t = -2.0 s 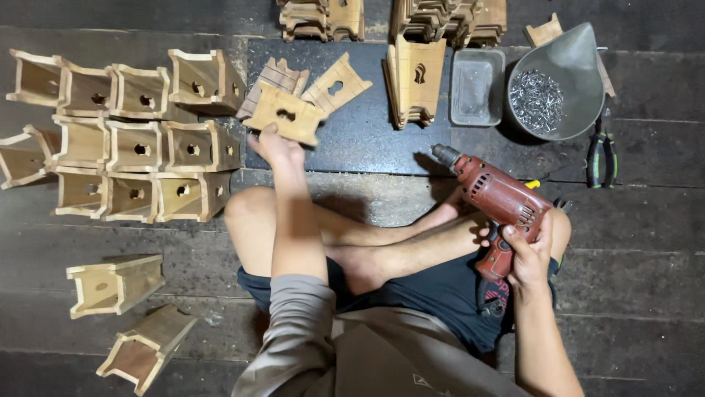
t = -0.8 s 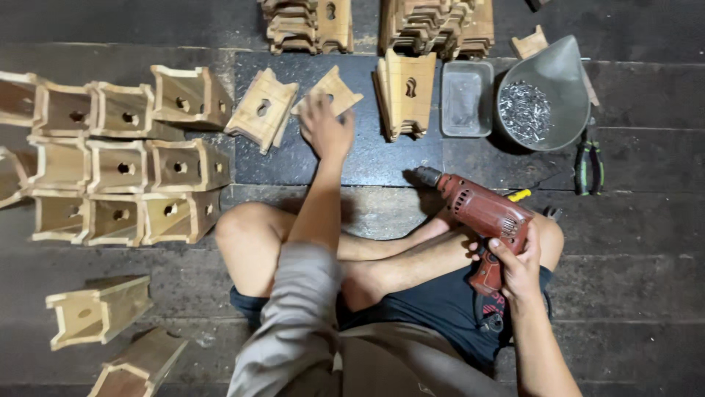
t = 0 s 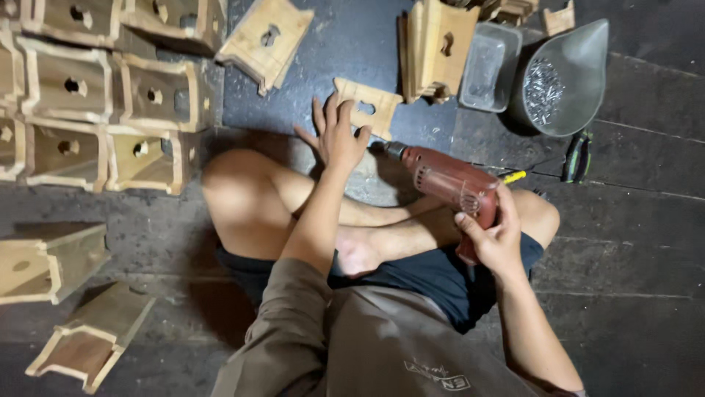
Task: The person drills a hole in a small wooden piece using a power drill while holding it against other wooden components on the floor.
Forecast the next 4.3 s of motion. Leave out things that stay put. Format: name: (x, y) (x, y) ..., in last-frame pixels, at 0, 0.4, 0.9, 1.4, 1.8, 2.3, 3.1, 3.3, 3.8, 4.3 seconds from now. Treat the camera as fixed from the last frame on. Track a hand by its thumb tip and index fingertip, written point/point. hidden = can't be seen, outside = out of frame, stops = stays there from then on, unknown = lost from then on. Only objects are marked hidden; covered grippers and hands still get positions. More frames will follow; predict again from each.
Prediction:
red power drill: (454, 185) (442, 163) (431, 162) (407, 151) (404, 148) (382, 113) (354, 121) (356, 121) (392, 134) (382, 134)
left hand: (366, 129)/(352, 104) (375, 144)/(345, 104) (373, 140)/(345, 102) (362, 153)/(345, 101) (361, 154)/(344, 100) (340, 126)/(325, 105) (359, 123)/(335, 101) (358, 128)/(335, 102) (356, 134)/(330, 101) (355, 145)/(330, 101)
right hand: (457, 213)/(487, 174) (448, 195)/(474, 157) (437, 189)/(463, 144) (426, 185)/(429, 128) (420, 180)/(429, 126) (400, 142)/(403, 89) (374, 151)/(373, 92) (377, 153)/(376, 94) (409, 163)/(417, 110) (403, 166)/(403, 105)

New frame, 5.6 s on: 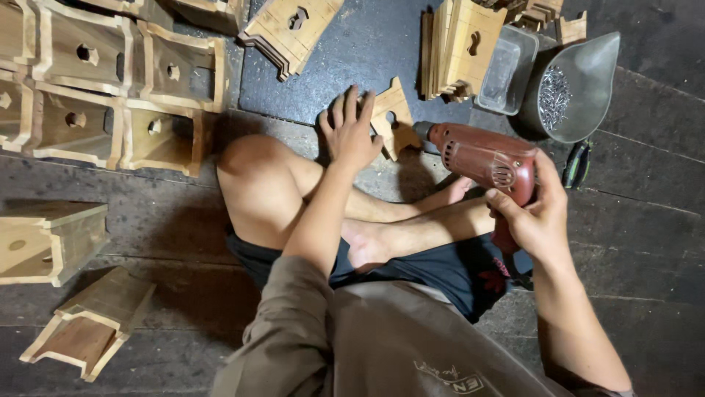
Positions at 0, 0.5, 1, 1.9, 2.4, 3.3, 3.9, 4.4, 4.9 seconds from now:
red power drill: (485, 158) (463, 157) (443, 151) (436, 109) (422, 108) (435, 119) (427, 131) (421, 133) (578, 200)
left hand: (381, 140)/(372, 94) (394, 134)/(369, 92) (389, 145)/(367, 91) (366, 114)/(360, 90) (368, 119)/(362, 92) (378, 128)/(358, 89) (379, 125)/(357, 90) (390, 129)/(357, 92) (389, 133)/(353, 103)
right hand: (483, 190)/(512, 141) (464, 182)/(490, 139) (457, 186)/(469, 130) (448, 137)/(465, 84) (434, 140)/(444, 84) (452, 149)/(462, 96) (441, 164)/(453, 106) (431, 164)/(443, 106) (578, 234)/(635, 200)

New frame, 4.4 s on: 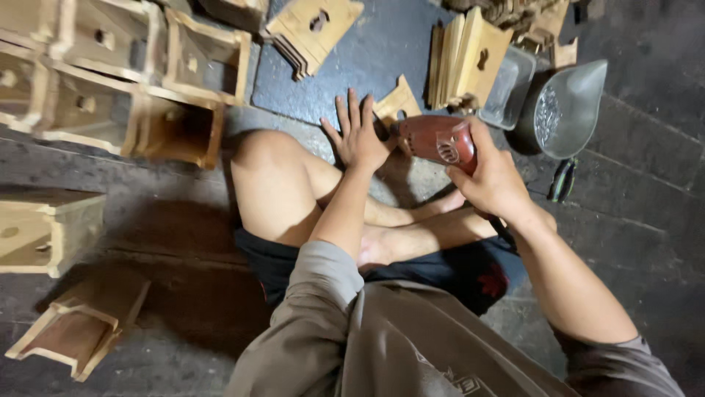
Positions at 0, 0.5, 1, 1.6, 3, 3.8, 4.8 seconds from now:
red power drill: (438, 141) (581, 211) (540, 303) (511, 304) (518, 304) (524, 301) (543, 218)
flat wooden panel with keyhole: (399, 111) (401, 118) (398, 123) (388, 66) (312, 31) stops
flat wooden panel with keyhole: (483, 60) (483, 60) (483, 60) (483, 60) (496, 55) (383, 78) (410, 125)
left hand: (400, 136)/(369, 98) (398, 140)/(365, 109) (396, 154)/(388, 110) (408, 99)/(404, 62) (505, 88)/(490, 42) (377, 108)/(381, 71) (406, 148)/(401, 112)
right hand: (447, 171)/(461, 117) (580, 243)/(632, 213) (539, 314)/(535, 307) (499, 312)/(497, 309) (502, 312)/(511, 314) (517, 311)/(513, 300) (539, 246)/(579, 220)

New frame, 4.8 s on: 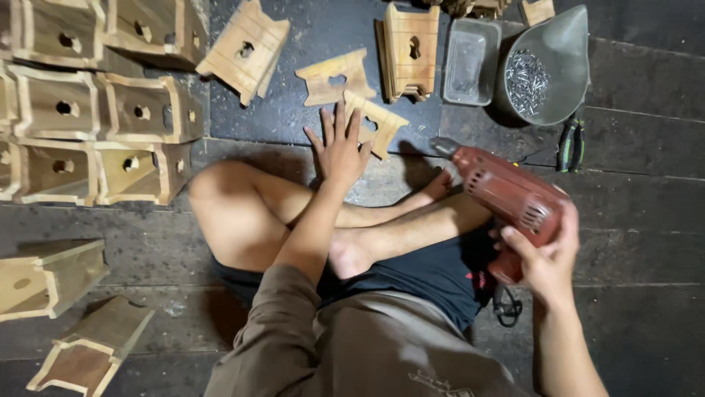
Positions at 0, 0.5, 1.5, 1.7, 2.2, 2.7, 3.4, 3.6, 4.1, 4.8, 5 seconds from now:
red power drill: (509, 198) (462, 179) (411, 151) (401, 146) (382, 117) (368, 111) (361, 116) (383, 124) (379, 129) (414, 134) (433, 150)
flat wooden panel with keyhole: (370, 124) (371, 136) (367, 114) (367, 114) (361, 114) (360, 112) (360, 110) (363, 112) (364, 114) (361, 114) (356, 122)
left hand: (371, 147)/(358, 113) (370, 159)/(361, 128) (376, 148)/(344, 106) (375, 151)/(345, 107) (332, 127)/(315, 95) (340, 125)/(329, 101) (347, 138)/(330, 97) (350, 133)/(330, 98) (354, 130)/(330, 96) (351, 140)/(357, 90) (341, 140)/(350, 109)
right hand: (509, 230)/(550, 195) (457, 203)/(492, 155) (422, 182)/(433, 129) (417, 180)/(422, 124) (396, 150)/(405, 89) (381, 141)/(389, 85) (380, 148)/(382, 86) (396, 155)/(410, 96) (393, 161)/(400, 102) (423, 165)/(443, 106) (441, 181)/(462, 129)

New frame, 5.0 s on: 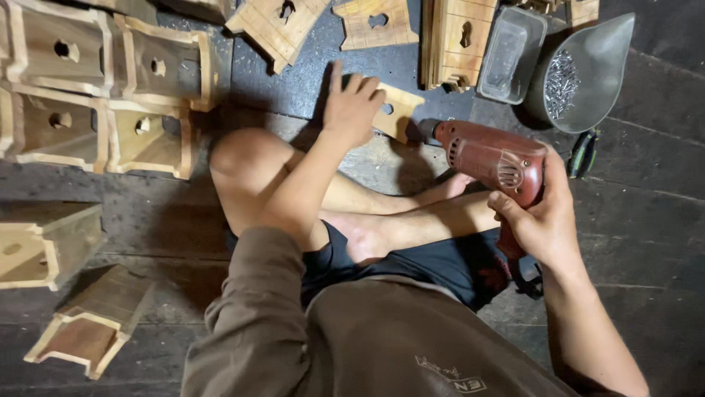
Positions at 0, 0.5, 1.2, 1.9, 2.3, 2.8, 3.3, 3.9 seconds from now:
red power drill: (490, 160) (486, 163) (445, 150) (423, 142) (436, 127) (410, 97) (403, 88) (412, 95)
flat wooden panel with keyhole: (387, 109) (375, 90) (380, 95) (376, 94) (372, 91) stops
left hand: (370, 127)/(384, 95) (378, 122)/(362, 108) (377, 128)/(367, 85) (379, 143)/(366, 82) (377, 135)/(361, 80) (354, 100)/(346, 71) (354, 99)/(347, 73) (363, 108)/(344, 65)
right hand: (494, 193)/(525, 143) (485, 198)/(525, 148) (445, 177)/(475, 124) (437, 177)/(446, 116) (450, 164)/(469, 100) (421, 132)/(437, 72) (415, 121)/(420, 64) (423, 131)/(436, 67)

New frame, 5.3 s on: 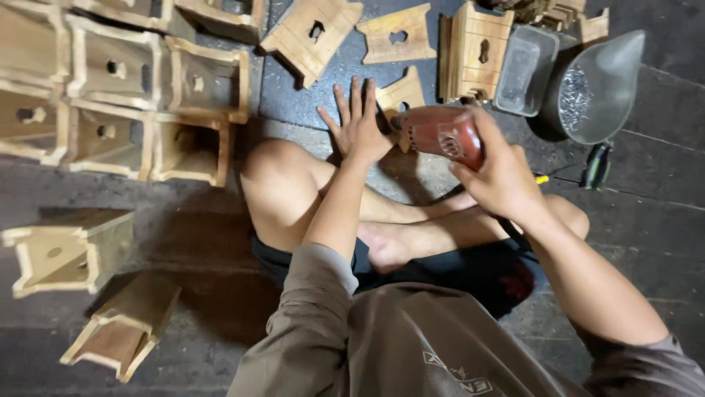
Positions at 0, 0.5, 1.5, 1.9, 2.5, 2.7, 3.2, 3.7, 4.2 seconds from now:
red power drill: (441, 133) (596, 202) (570, 216) (560, 214) (555, 213) (541, 208) (500, 173) (483, 165) (481, 164)
flat wooden panel with keyhole: (401, 105) (392, 107) (310, 50) stops
flat wooden panel with keyhole: (398, 36) (398, 36) (406, 34) (398, 42) (393, 94) (403, 125) (402, 108) stops
left hand: (398, 135)/(370, 83) (433, 119)/(377, 83) (411, 66)/(405, 13) (397, 40)/(390, 38) (386, 121)/(395, 85) (382, 134)/(411, 117) (399, 138)/(384, 99) (402, 140)/(384, 97) (408, 139)/(386, 98)
right hand: (444, 163)/(460, 99) (587, 237)/(641, 208) (562, 244)/(595, 227) (556, 242)/(589, 222) (549, 237)/(584, 210) (536, 234)/(573, 207) (498, 201)/(532, 170) (481, 191)/(507, 158) (482, 192)/(511, 157)

